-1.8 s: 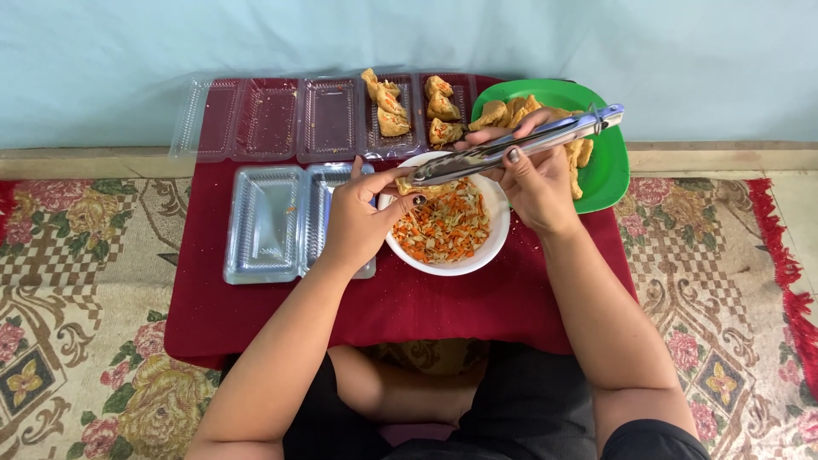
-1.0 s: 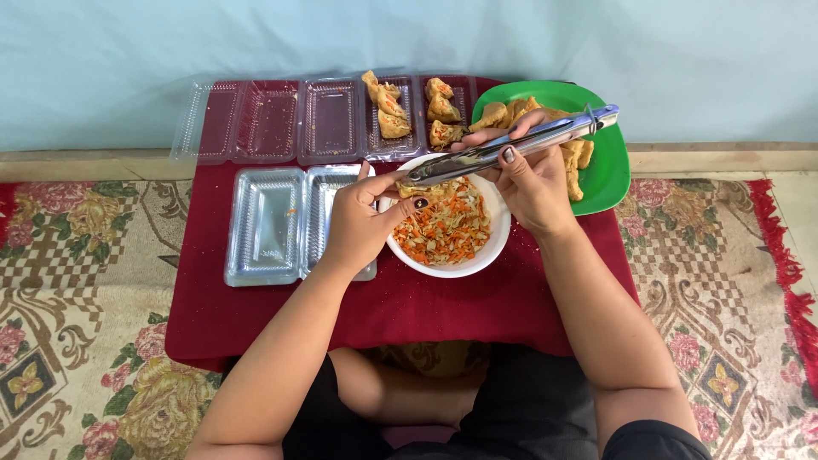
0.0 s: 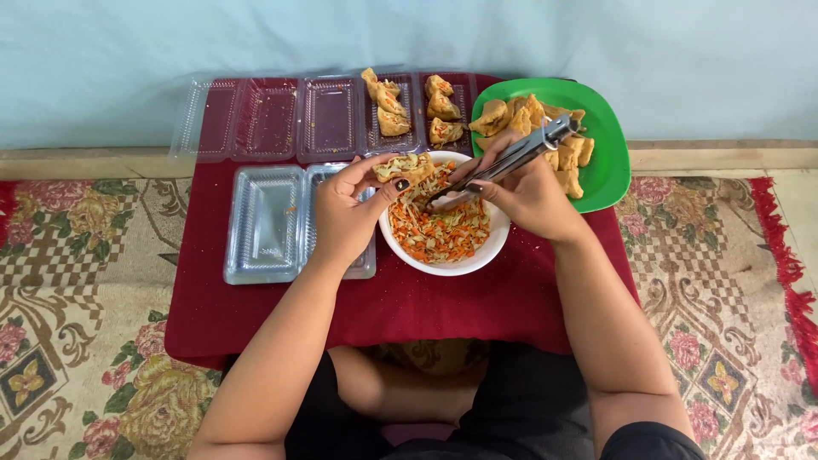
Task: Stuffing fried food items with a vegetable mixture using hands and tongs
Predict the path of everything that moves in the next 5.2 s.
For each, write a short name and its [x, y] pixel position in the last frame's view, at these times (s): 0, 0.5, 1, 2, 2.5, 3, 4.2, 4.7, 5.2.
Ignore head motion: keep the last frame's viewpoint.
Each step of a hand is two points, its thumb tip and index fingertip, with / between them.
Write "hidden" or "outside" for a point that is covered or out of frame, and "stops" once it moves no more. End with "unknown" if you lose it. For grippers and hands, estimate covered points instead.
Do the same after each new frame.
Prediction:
metal tongs: [509, 158] [530, 144] [544, 132] [534, 138] [512, 152] [518, 150] [510, 154] stops
left hand: [403, 183]/[394, 157] [404, 186]/[395, 157] [409, 195]/[405, 169] [404, 183]/[398, 156] stops
right hand: [471, 183]/[487, 166] [499, 156]/[515, 142] [531, 133]/[549, 121] [506, 143]/[529, 130] [469, 166]/[487, 153] [477, 158]/[495, 149] [469, 173]/[485, 160] stops

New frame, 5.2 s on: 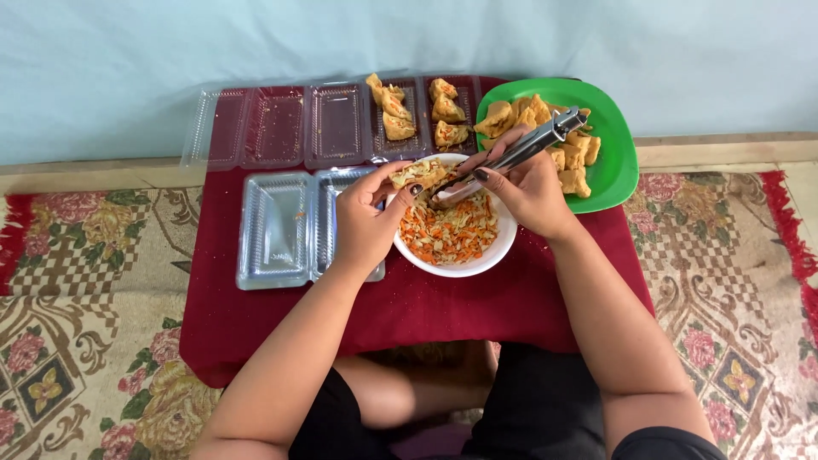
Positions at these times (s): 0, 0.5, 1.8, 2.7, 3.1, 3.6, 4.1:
metal tongs: [514, 153] [514, 154] [511, 158] [547, 166] [507, 185] [514, 147] [526, 134]
right hand: [477, 171]/[492, 159] [481, 170]/[494, 158] [473, 177]/[493, 164] [504, 194]/[523, 162] [465, 212]/[479, 193] [475, 171]/[491, 154] [488, 154]/[506, 137]

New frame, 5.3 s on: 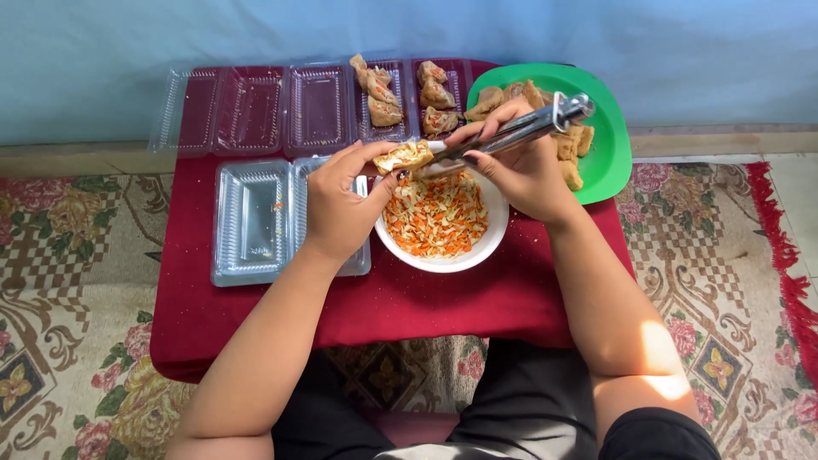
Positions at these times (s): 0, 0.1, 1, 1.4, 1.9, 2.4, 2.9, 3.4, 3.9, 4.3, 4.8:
metal tongs: [509, 135] [511, 132] [518, 127] [518, 129] [542, 119] [535, 122] [537, 123] [538, 123] [520, 127] [515, 124] [510, 126]
fried tofu piece: [404, 158] [404, 158] [403, 158] [402, 156] [401, 157] [416, 175] [414, 177] [413, 178] [413, 183] stops
left hand: [390, 183]/[391, 145] [392, 182]/[391, 145] [391, 180]/[390, 144] [389, 180]/[390, 143] [387, 181]/[387, 143] [409, 196]/[409, 153] [408, 195]/[414, 159] [408, 196]/[414, 160] [410, 199]/[414, 156] [411, 198]/[415, 164] [411, 199]/[411, 169]
right hand: [469, 162]/[490, 134] [476, 157]/[496, 132] [484, 148]/[507, 124] [480, 148]/[505, 124] [508, 131]/[539, 110] [524, 129]/[547, 111] [527, 132]/[552, 111] [530, 130]/[552, 112] [522, 127]/[537, 113] [524, 110]/[525, 105] [514, 115]/[521, 112]

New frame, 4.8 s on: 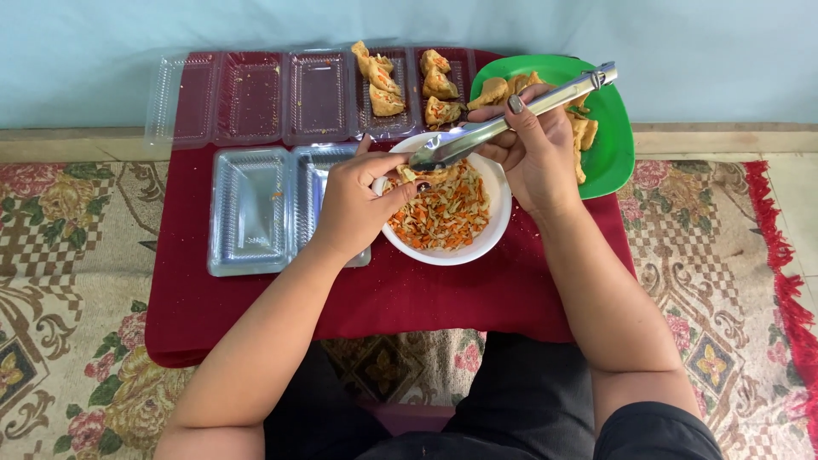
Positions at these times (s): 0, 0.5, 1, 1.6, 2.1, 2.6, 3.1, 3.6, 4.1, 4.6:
metal tongs: [514, 118] [519, 116] [514, 117] [522, 121] [515, 121] [520, 121] [517, 123] [521, 119] [522, 118] [533, 117]
right hand: [518, 106]/[524, 104] [526, 105]/[532, 100] [517, 109]/[525, 105] [520, 111]/[532, 104] [513, 112]/[525, 105] [520, 109]/[530, 104] [520, 109]/[529, 105] [528, 103]/[536, 101] [526, 107]/[537, 102] [539, 105]/[550, 98]

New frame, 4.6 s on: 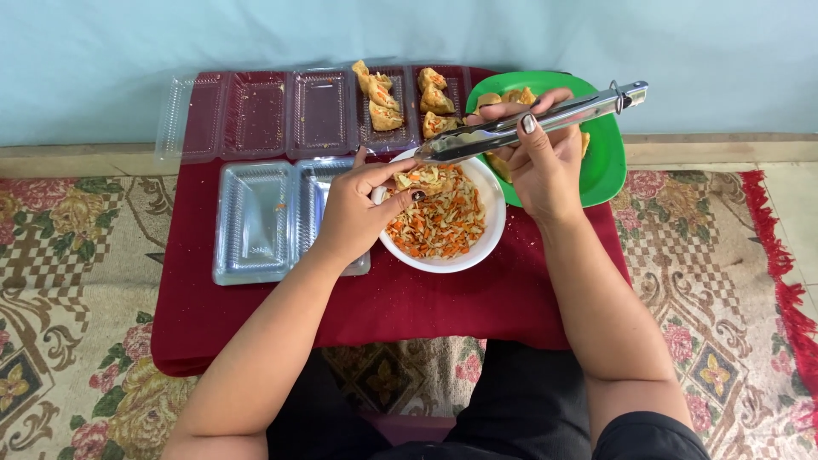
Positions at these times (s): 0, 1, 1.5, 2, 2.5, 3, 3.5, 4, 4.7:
metal tongs: [527, 126] [507, 131] [509, 131] [517, 127] [516, 128] [570, 134] [524, 130] [390, 123] [428, 112]
fried tofu piece: [417, 180] [414, 182] [413, 183] [416, 182] [414, 184] [412, 177] [383, 168] [322, 180] [325, 178]
left hand: [413, 191]/[413, 158] [413, 190]/[408, 162] [411, 190]/[410, 161] [415, 188]/[413, 160] [417, 189]/[415, 163] [405, 194]/[404, 163] [376, 180]/[377, 152] [308, 190]/[313, 165] [312, 189]/[309, 157]
right hand: [531, 115]/[543, 109] [509, 119]/[518, 114] [510, 120]/[522, 115] [526, 115]/[533, 111] [513, 122]/[525, 112] [532, 160]/[562, 117] [484, 156]/[517, 122] [372, 152]/[378, 123] [399, 143]/[416, 101]

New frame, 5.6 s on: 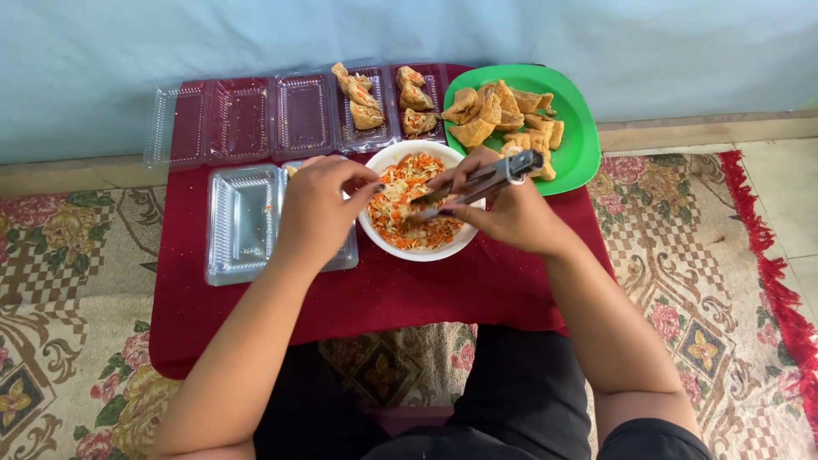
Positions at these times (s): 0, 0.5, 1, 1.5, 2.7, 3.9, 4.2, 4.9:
metal tongs: [476, 187] [447, 169] [488, 166] [425, 145] [480, 140] [553, 89] [563, 108] [502, 119]
fried tofu piece: [473, 132] [473, 132] [473, 132] [473, 132] hidden [474, 133] [416, 154] [383, 153]
left hand: [371, 188]/[374, 182] [381, 160]/[378, 119] [381, 163]/[386, 124] [382, 161]/[383, 129] [394, 166]/[389, 158] [386, 169]/[380, 130] [421, 193]/[394, 127] [380, 181]/[373, 137]
right hand: [448, 212]/[460, 189] [415, 199]/[429, 176] [452, 197]/[467, 173] [401, 183]/[398, 159] [429, 160]/[447, 147] [509, 109]/[526, 91] [519, 133]/[548, 104] [471, 147]/[486, 118]

